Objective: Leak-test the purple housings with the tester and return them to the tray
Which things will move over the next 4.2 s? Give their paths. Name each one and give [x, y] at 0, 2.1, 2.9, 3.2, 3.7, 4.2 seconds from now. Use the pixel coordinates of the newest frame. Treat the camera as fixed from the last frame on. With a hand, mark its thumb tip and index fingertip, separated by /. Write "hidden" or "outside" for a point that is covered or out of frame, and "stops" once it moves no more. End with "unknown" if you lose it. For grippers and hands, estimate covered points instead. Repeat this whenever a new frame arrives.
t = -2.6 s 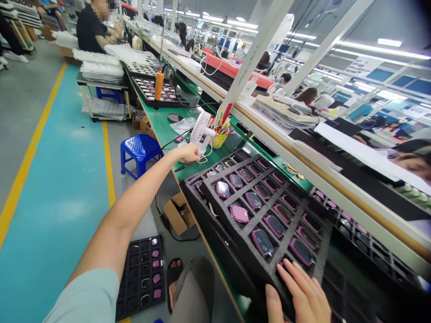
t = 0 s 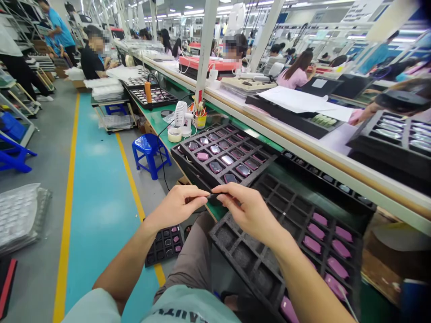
purple housing: [230, 179] [230, 179] [230, 179] [230, 179] [230, 179] [235, 169]
test probe on clear tube: [342, 293] [342, 293] [342, 293] [342, 293] [342, 293] [330, 284]

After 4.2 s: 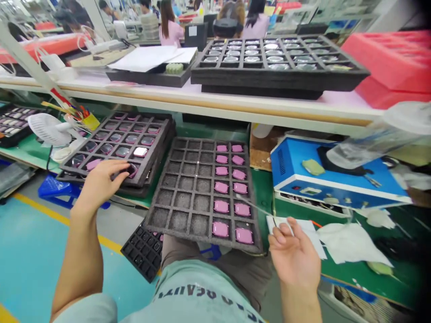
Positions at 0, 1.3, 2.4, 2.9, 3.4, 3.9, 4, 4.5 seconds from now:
purple housing: [130, 170] [228, 189] [232, 189] [233, 189] [231, 186] stops
test probe on clear tube: [241, 198] [239, 197] [241, 197] [242, 196] [236, 191] stops
left hand: [130, 173]/[135, 166] [232, 191]/[227, 183] [235, 195]/[228, 187] [236, 195]/[228, 187] [234, 191]/[225, 183] stops
right hand: [298, 226]/[292, 222] [253, 195]/[250, 193] [254, 195]/[252, 193] [252, 194]/[249, 193] [254, 189]/[246, 187] stops

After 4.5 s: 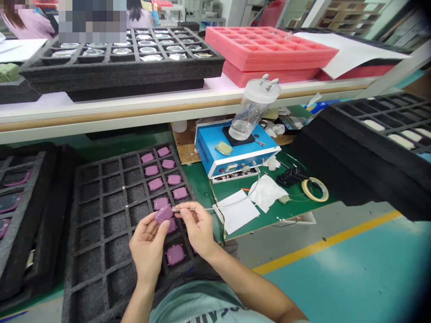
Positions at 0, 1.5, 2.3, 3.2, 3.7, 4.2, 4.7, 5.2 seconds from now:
purple housing: [164, 214] [146, 263] [154, 278] stops
purple housing: [1, 232] [1, 232] [3, 231] [169, 219] [169, 219] [168, 220] [168, 216] [168, 216]
test probe on clear tube: [177, 211] [178, 221] [176, 227] [177, 216] [177, 216] [176, 215] [179, 209] [180, 210]
left hand: [168, 220]/[158, 213] [146, 264]/[146, 253] outside [169, 224]/[163, 212] [170, 224]/[163, 212] [171, 225]/[164, 212] [173, 221]/[164, 208] [172, 221]/[164, 208]
right hand: [183, 209]/[177, 209] [187, 217]/[186, 216] [187, 221]/[186, 217] [186, 217]/[184, 214] [186, 216]/[185, 214] [185, 217]/[184, 215] [186, 209]/[183, 207] [186, 209]/[183, 207]

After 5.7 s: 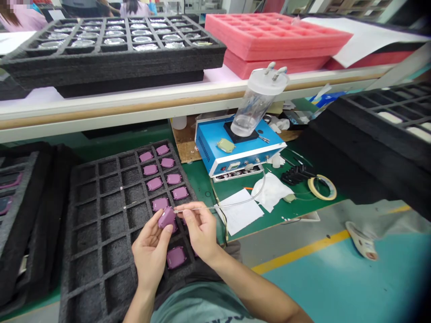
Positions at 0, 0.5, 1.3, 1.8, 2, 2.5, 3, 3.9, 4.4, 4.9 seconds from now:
purple housing: [166, 218] [167, 217] [153, 248] [143, 249] stops
purple housing: [4, 206] [4, 206] [4, 206] [15, 208] [16, 201] [168, 213] [172, 215] [172, 215] [173, 215] [169, 214]
test probe on clear tube: [178, 213] [179, 212] [180, 226] [180, 234] [180, 225] [180, 215] [181, 213] stops
left hand: [171, 224]/[162, 210] [171, 224]/[162, 210] [147, 257]/[152, 243] outside [6, 216]/[4, 215] [170, 219]/[163, 208] [173, 219]/[163, 213] stops
right hand: [185, 211]/[182, 209] [186, 210]/[182, 209] [189, 223]/[190, 221] [192, 225]/[193, 221] [193, 221]/[191, 218] [192, 215]/[189, 212] [190, 215]/[188, 212] [191, 213]/[189, 212] [190, 214]/[189, 212] [188, 211]/[186, 209]

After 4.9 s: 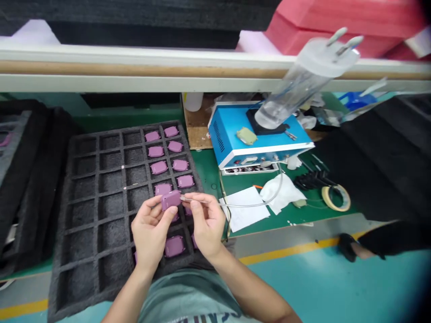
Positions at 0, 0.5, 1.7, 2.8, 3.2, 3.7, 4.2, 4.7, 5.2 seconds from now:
purple housing: [171, 200] [171, 199] [170, 200] [169, 208] [177, 206] stops
left hand: [177, 206]/[164, 198] [177, 205]/[164, 196] [176, 205]/[163, 196] [171, 211]/[169, 199] [181, 213]/[175, 203] [182, 213]/[177, 203] [183, 213]/[178, 202] [182, 211]/[175, 199] [182, 211]/[176, 198]
right hand: [195, 202]/[193, 199] [194, 201]/[191, 198] [194, 201]/[192, 199] [197, 211]/[194, 206] [197, 208]/[195, 204] [198, 208]/[196, 204] [198, 207]/[196, 204] [197, 203]/[195, 200] [197, 203]/[194, 199]

